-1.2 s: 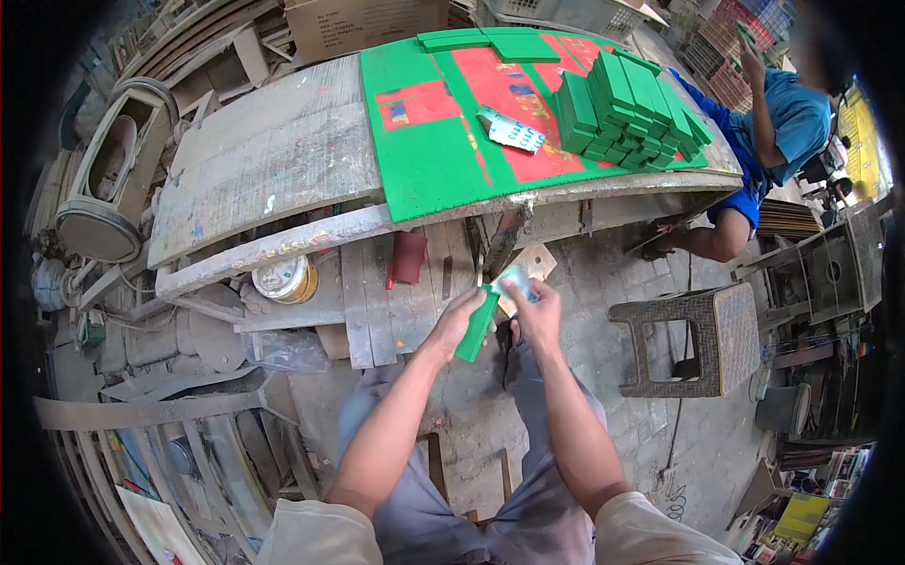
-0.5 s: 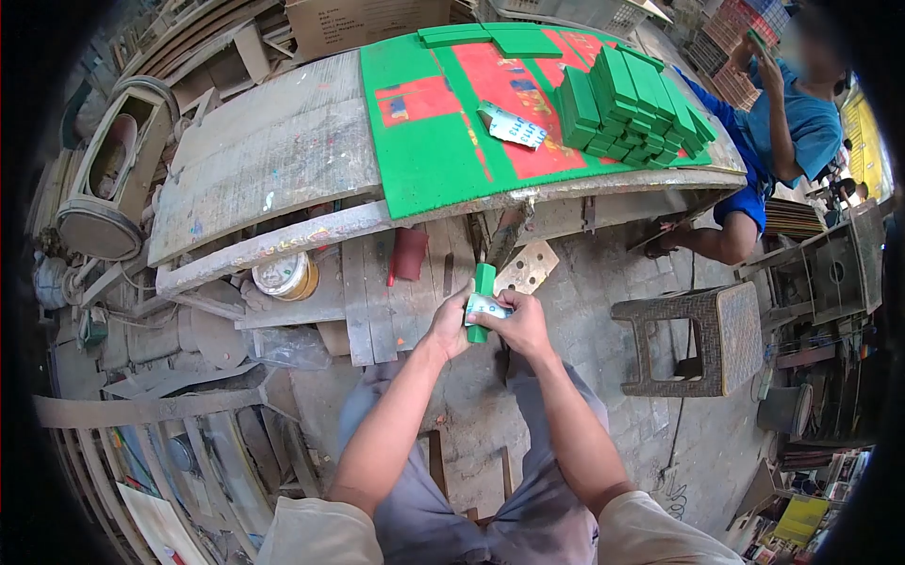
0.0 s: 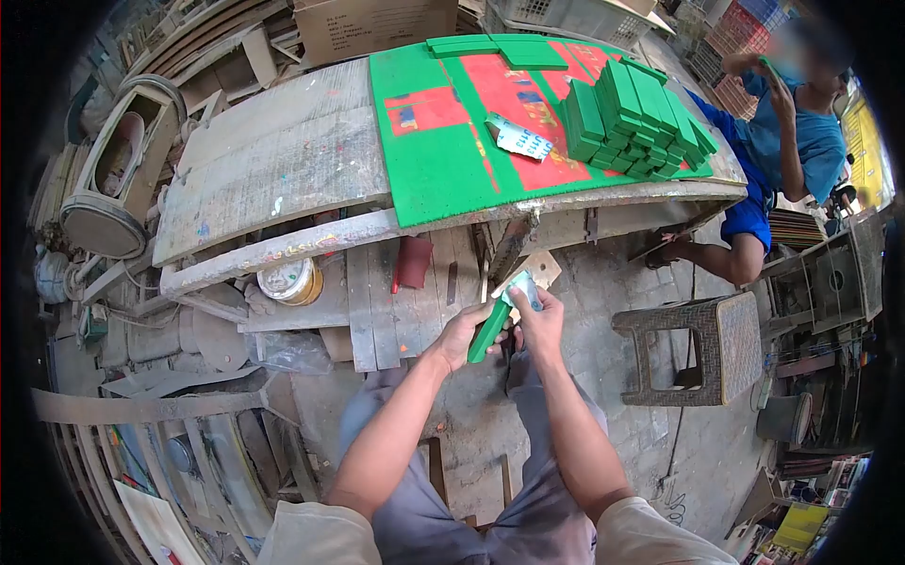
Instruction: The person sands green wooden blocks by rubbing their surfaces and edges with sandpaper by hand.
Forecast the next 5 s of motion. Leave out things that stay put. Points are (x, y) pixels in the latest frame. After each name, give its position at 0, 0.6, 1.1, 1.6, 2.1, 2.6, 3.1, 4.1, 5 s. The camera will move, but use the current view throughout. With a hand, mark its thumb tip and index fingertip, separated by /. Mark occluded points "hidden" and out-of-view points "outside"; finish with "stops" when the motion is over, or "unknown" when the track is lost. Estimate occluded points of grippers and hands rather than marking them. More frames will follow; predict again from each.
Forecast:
green wooden block: (489, 329) (473, 304) (446, 309) (535, 226) (577, 93) (588, 104) stops
folded piece of sandpaper: (519, 291) (485, 312) (485, 332) (508, 320) (541, 308) (586, 460) hidden hidden hidden
left hand: (492, 300)/(508, 308) (459, 281)/(475, 275) (426, 290)/(447, 278) (551, 172)/(552, 182) (576, 74)/(562, 85) (423, 428)/(427, 417) (390, 434)/(390, 432) (412, 429)/(410, 424) (418, 433)/(416, 426)
right hand: (512, 290)/(514, 297) (471, 319)/(493, 321) (470, 340)/(499, 338) (496, 327)/(519, 333) (536, 313)/(541, 321) (590, 494)/(599, 438) unknown

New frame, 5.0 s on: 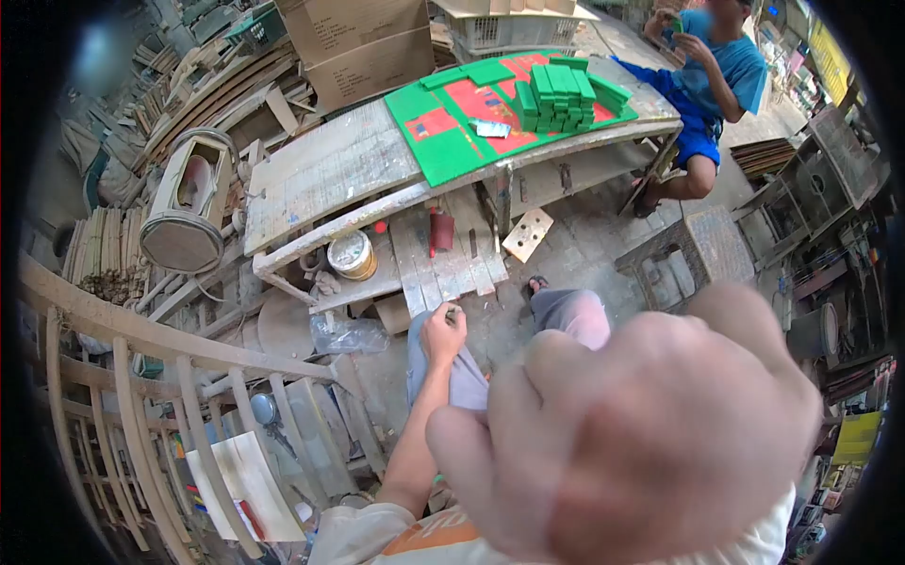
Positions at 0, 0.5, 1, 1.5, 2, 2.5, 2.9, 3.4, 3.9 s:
left hand: (461, 310)/(459, 309) (459, 310)/(456, 310) (465, 308)/(460, 310) (523, 319)/(535, 280) (610, 290)/(618, 280) (683, 285)/(684, 268) (661, 267)/(654, 243) (592, 268)/(573, 245) (555, 171)/(526, 165)
right hand: (540, 420)/(547, 408) (663, 391)/(694, 395) (598, 366)/(601, 345) (531, 315)/(530, 310) (522, 308)/(527, 301) (519, 313)/(521, 309) (511, 320)/(516, 313) (508, 318)/(513, 311) (513, 322)/(517, 321)

